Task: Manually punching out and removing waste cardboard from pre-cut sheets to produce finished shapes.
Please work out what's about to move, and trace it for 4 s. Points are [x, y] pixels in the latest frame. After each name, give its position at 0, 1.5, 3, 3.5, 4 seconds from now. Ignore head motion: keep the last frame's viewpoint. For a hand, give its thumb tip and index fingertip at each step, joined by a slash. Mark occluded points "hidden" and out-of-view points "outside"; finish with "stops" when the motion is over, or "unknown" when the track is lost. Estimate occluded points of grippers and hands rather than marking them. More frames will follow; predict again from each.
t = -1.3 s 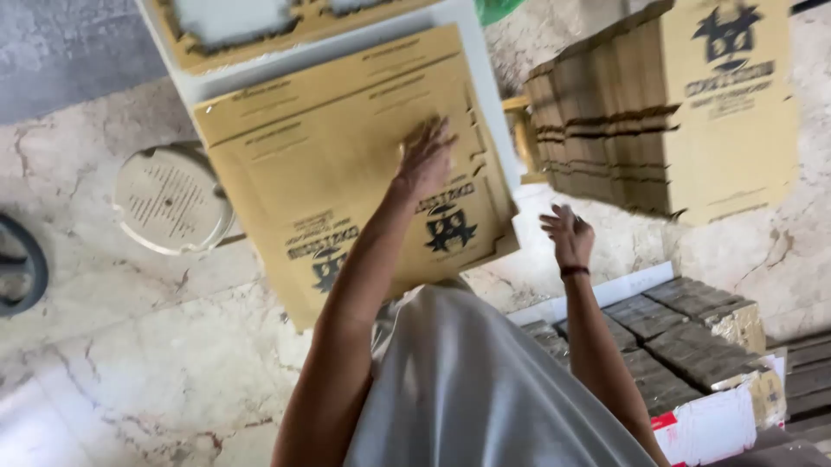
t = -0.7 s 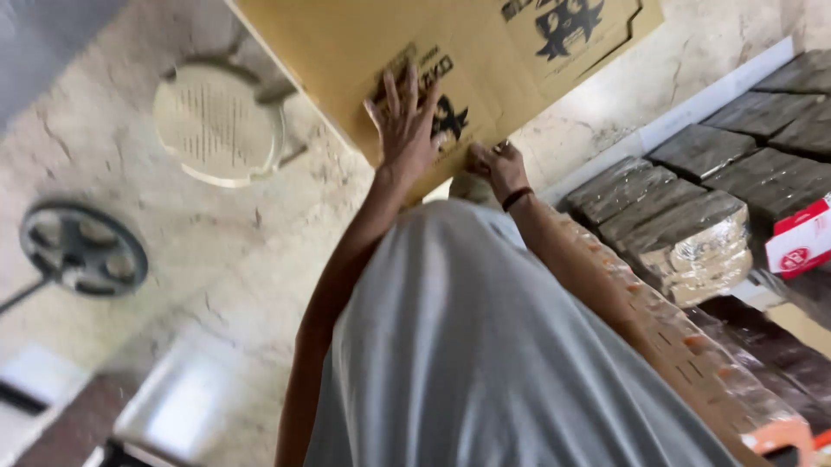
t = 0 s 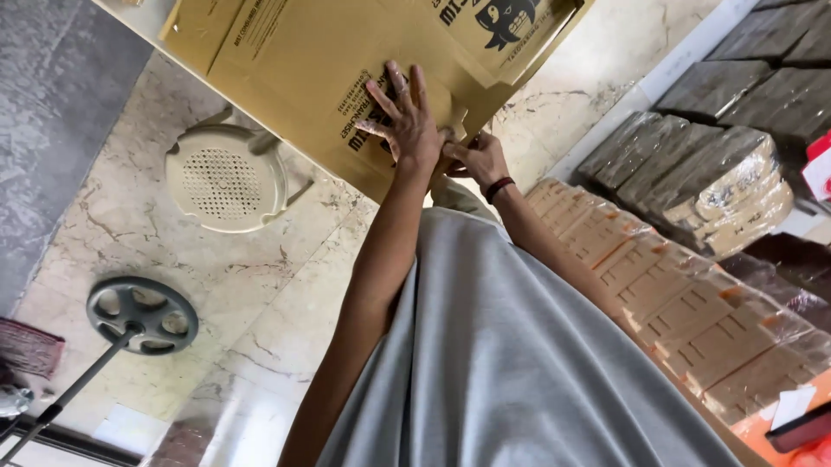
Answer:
printed die-cut cardboard sheet: [383, 45] [370, 48] outside [346, 11] [338, 20]
left hand: [434, 131]/[411, 65] [386, 132]/[362, 78] [327, 141]/[344, 151] [296, 142]/[342, 143] [300, 141]/[328, 148]
right hand: [446, 152]/[455, 145] [374, 194]/[367, 205] [328, 132]/[364, 120] [298, 139]/[335, 130] [287, 144]/[329, 146]

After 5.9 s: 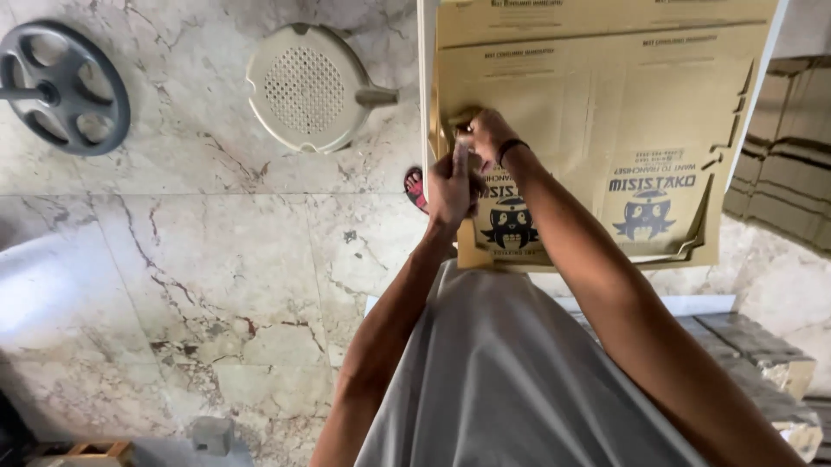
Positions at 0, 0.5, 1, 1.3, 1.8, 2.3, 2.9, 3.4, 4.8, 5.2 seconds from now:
printed die-cut cardboard sheet: [591, 145] [582, 139] [566, 146] [575, 156] [572, 159] [575, 150] [583, 138] [580, 141] [589, 145] [590, 138]
left hand: [462, 142]/[478, 165] [448, 157]/[458, 162] [456, 240]/[457, 233] [473, 248]/[483, 240] [475, 235]/[451, 208] [554, 157]/[533, 91] [555, 159]/[538, 92] [525, 154]/[541, 92] [573, 191]/[547, 216] [602, 174]/[568, 185]
right hand: [439, 132]/[455, 151] [458, 136]/[460, 150] [588, 226]/[597, 225] [582, 198]/[602, 217] [588, 209]/[603, 234] [586, 211]/[568, 205] [589, 166]/[575, 196] [585, 169]/[573, 192] [564, 198]/[562, 204] [592, 204]/[604, 226]

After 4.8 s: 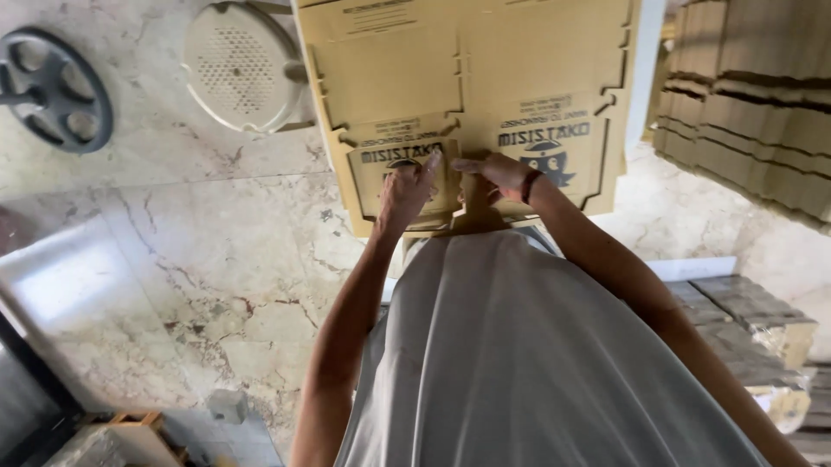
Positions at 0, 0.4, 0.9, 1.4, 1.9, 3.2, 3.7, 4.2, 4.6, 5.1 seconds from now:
printed die-cut cardboard sheet: [467, 110] [468, 103] [468, 108] [466, 106] [466, 100] [467, 98] [456, 103] [468, 123] [429, 141] [447, 151]
left hand: [443, 158]/[433, 186] [474, 139]/[461, 154] [480, 123]/[493, 146] [462, 121]/[500, 136] [473, 113]/[488, 140] [465, 96]/[478, 125] [481, 209]/[468, 205] [361, 37]/[353, 1] [314, 132]/[303, 115] [402, 239]/[406, 226]
right hand: [447, 166]/[461, 173] [474, 171]/[497, 194] [479, 122]/[508, 146] [484, 116]/[498, 148] [465, 101]/[491, 130] [462, 105]/[476, 110] [593, 192]/[576, 209] [430, 218]/[435, 218] [448, 239]/[453, 236] [553, 152]/[563, 146]

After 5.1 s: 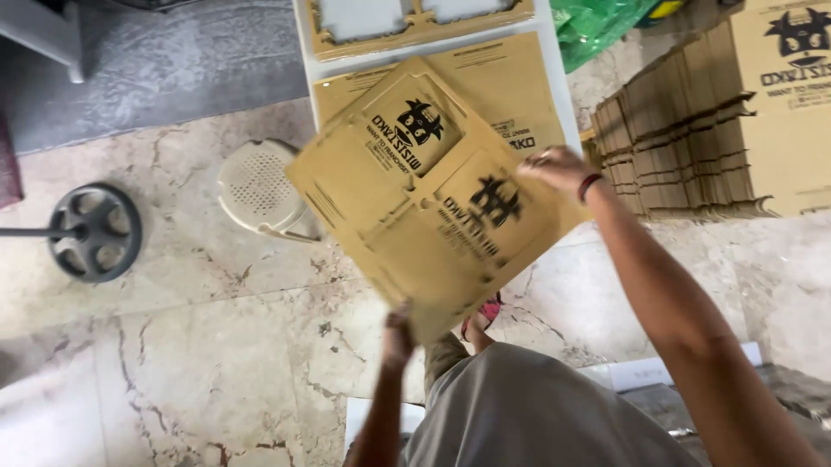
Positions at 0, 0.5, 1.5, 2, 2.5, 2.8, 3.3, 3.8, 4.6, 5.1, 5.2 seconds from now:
printed die-cut cardboard sheet: [435, 201] [444, 197] [428, 173] [425, 151] [433, 157] [439, 158] [438, 155] [424, 158] [432, 152] [437, 145] [441, 151]
left hand: [402, 299]/[406, 291] [476, 285]/[483, 290] [334, 263]/[323, 251] [485, 202]/[465, 160] [549, 219]/[521, 158] [550, 219]/[521, 158] [540, 210]/[524, 155] [530, 226]/[534, 174] [535, 231]/[535, 168] [519, 224]/[534, 178] [518, 219]/[539, 171]
right hand: [518, 173]/[526, 176] [536, 269]/[547, 267] [547, 220]/[560, 228] [547, 224]/[548, 232] [542, 233]/[555, 251] [546, 230]/[551, 242] [547, 221]/[544, 232] [544, 232]/[543, 233] [550, 209]/[539, 237] [543, 224]/[554, 251] [550, 216]/[550, 242]

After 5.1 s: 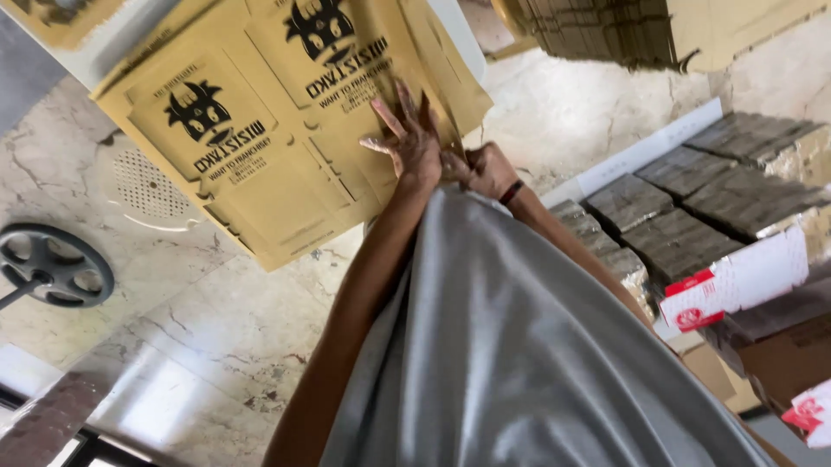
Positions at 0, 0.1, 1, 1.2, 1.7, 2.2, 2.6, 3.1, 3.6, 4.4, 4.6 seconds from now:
printed die-cut cardboard sheet: [292, 119] [300, 128] [285, 146] [284, 140] [297, 142] [294, 149] [307, 142] [301, 144] [300, 139] [307, 143] [303, 152]
left hand: [430, 162]/[426, 103] [426, 158]/[428, 93] [399, 199]/[413, 159] [363, 186]/[409, 178] [356, 186]/[401, 156] [346, 180]/[400, 157] [353, 168]/[409, 159] [362, 173]/[403, 150] [349, 163]/[399, 135] [343, 164]/[399, 141] [353, 168]/[399, 142]
right hand: [450, 169]/[471, 189] [453, 160]/[465, 183] [385, 204]/[387, 214] [388, 199]/[387, 213] [363, 218]/[361, 226] [359, 215]/[362, 233] [360, 217]/[364, 234] [360, 208]/[362, 225] [372, 199]/[374, 226] [366, 202]/[367, 226] [362, 206]/[356, 225]

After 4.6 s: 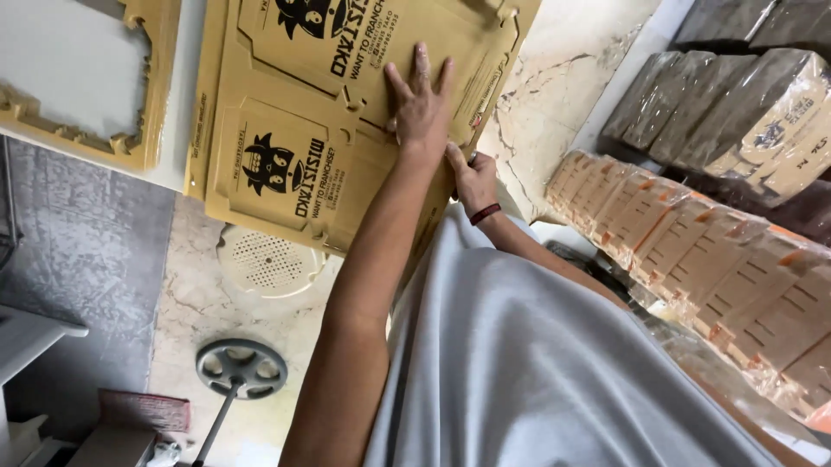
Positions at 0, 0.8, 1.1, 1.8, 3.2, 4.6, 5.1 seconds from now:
printed die-cut cardboard sheet: [366, 117] [348, 102] [350, 96] [355, 103] [358, 97] stops
printed cardboard box blank: hidden [361, 20] [370, 12] [381, 16] outside outside hidden
left hand: [419, 108]/[449, 48] [497, 71]/[473, 17] [516, 42]/[501, 33] [500, 122]/[488, 131] outside [457, 208]/[439, 242] [408, 269]/[397, 270]
right hand: [449, 138]/[453, 162] outside outside [487, 1]/[492, 15] outside outside [480, 133]/[481, 144]

